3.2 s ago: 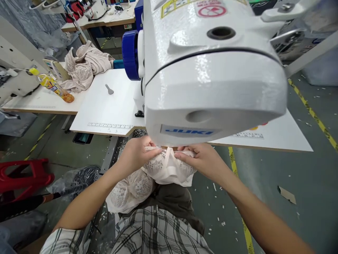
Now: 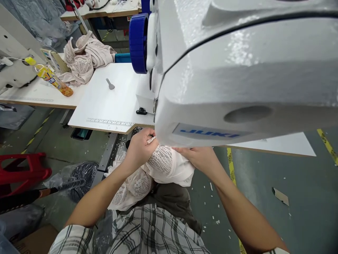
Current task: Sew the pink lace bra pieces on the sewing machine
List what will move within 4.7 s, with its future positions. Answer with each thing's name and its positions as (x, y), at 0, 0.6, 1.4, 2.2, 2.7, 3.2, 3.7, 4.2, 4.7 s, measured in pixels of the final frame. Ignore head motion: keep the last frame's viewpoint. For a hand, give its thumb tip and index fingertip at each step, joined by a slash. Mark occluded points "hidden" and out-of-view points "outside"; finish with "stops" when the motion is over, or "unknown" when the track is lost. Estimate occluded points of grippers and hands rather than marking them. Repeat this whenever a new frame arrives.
pale pink lace bra: (168, 164) (166, 163) (171, 169) (169, 170) (177, 172) (177, 172) hidden hidden hidden
pale pink lace bra: (133, 185) (133, 185) (133, 185) (126, 200) (176, 219) (177, 207) (172, 168) (172, 168) (169, 167)
left hand: (156, 141)/(154, 142) (149, 142)/(146, 138) (142, 163)/(149, 154) (120, 203)/(113, 215) (161, 188)/(156, 192) (186, 191)/(169, 195) (158, 144)/(150, 148) (156, 143)/(148, 146) (158, 141)/(149, 145)
right hand: (173, 146)/(182, 155) (182, 149)/(190, 161) unknown

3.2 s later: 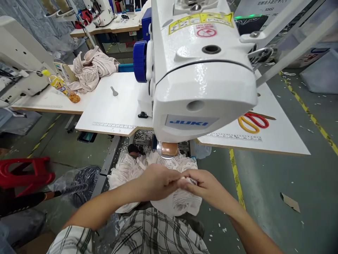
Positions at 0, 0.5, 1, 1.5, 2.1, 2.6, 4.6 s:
pale pink lace bra: (177, 199) (171, 164) (172, 164) (169, 164) (170, 165) (179, 175) (170, 162)
left hand: (183, 182)/(168, 187) (158, 142)/(151, 146) (157, 141)/(150, 144) (158, 140)/(151, 143) (155, 141)/(150, 143) (200, 230)/(206, 199) (156, 137)/(154, 138)
right hand: (179, 184)/(179, 182) (176, 145)/(186, 155) (176, 144)/(180, 151) (176, 172)/(167, 156) (182, 170)/(177, 174) unknown

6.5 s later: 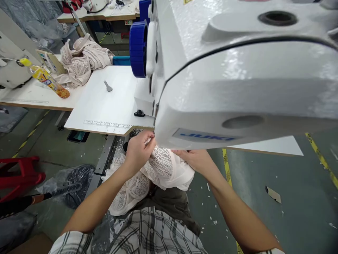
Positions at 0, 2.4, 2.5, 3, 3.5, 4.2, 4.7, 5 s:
pale pink lace bra: (168, 168) (177, 190) (177, 190) (177, 190) hidden hidden hidden hidden
pale pink lace bra: (130, 192) outside outside (178, 228) (174, 172) (175, 171) (180, 179) (207, 206)
left hand: (153, 140)/(154, 144) (151, 191)/(149, 191) (159, 188)/(155, 192) (182, 190)/(165, 195) (156, 147)/(149, 150) (150, 147)/(143, 150) (152, 147)/(150, 148) (189, 206)/(196, 185)
right hand: (170, 149)/(182, 159) (150, 246)/(147, 227) (168, 249)/(159, 222) (181, 198)/(173, 175) (176, 149)/(185, 159) (172, 185)/(162, 162) (191, 178)/(185, 180) (202, 198)/(199, 206)

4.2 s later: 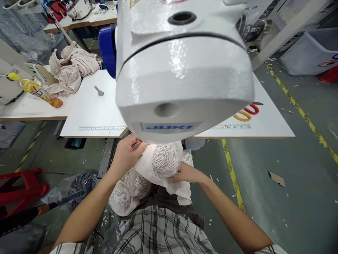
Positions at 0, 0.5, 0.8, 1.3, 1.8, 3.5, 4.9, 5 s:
pale pink lace bra: (164, 166) (169, 177) (177, 187) (157, 177) (154, 161) (176, 167) (158, 165) (160, 168)
left hand: (142, 146)/(134, 150) (143, 146)/(142, 147) (176, 197)/(178, 177) (159, 161)/(146, 167) (145, 142)/(143, 142) (138, 151)/(139, 143) (139, 144)/(138, 138) (145, 158)/(140, 146)
right hand: (168, 180)/(158, 160) (185, 172)/(180, 174) (194, 189)/(192, 198) (174, 163)/(176, 168) (166, 148)/(168, 142) (203, 144)/(195, 141) (169, 147)/(180, 155) (174, 149)/(182, 159)

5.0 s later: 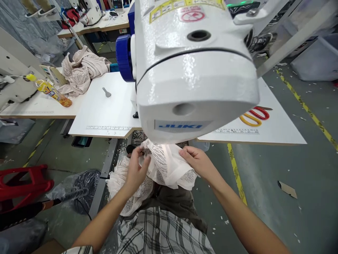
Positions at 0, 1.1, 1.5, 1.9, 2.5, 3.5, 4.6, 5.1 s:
pale pink lace bra: (168, 166) (177, 175) (163, 175) (174, 176) (174, 176) hidden hidden hidden
pale pink lace bra: (132, 193) (132, 193) (122, 195) (133, 212) (191, 241) (163, 154) (175, 175) (174, 202)
left hand: (150, 158)/(145, 146) (159, 179)/(167, 170) (129, 187)/(124, 191) (132, 208)/(124, 219) (171, 191)/(156, 195) (151, 144)/(147, 146) (147, 145)/(145, 148) (179, 196)/(163, 192)
right hand: (179, 150)/(187, 161) (219, 173)/(225, 179) (161, 173)/(166, 160) (136, 229)/(145, 208) (192, 217)/(189, 198) (172, 145)/(181, 152) (194, 174)/(185, 174) (180, 191)/(186, 199)

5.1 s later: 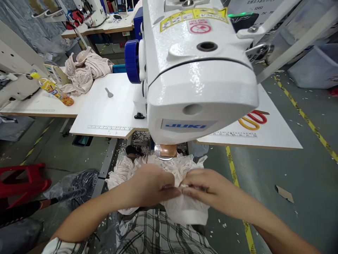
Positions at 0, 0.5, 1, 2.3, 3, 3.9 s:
pale pink lace bra: (181, 194) (169, 164) (169, 164) (184, 165) (165, 169) (167, 169)
left hand: (180, 195)/(164, 190) (157, 142)/(153, 144) (154, 140)/(151, 142) (157, 160)/(158, 151) (154, 144)/(151, 146) (145, 159)/(140, 146)
right hand: (182, 190)/(187, 198) (172, 148)/(178, 153) (174, 146)/(174, 143) (203, 161)/(197, 160) (170, 148)/(186, 158) (178, 149)/(189, 159)

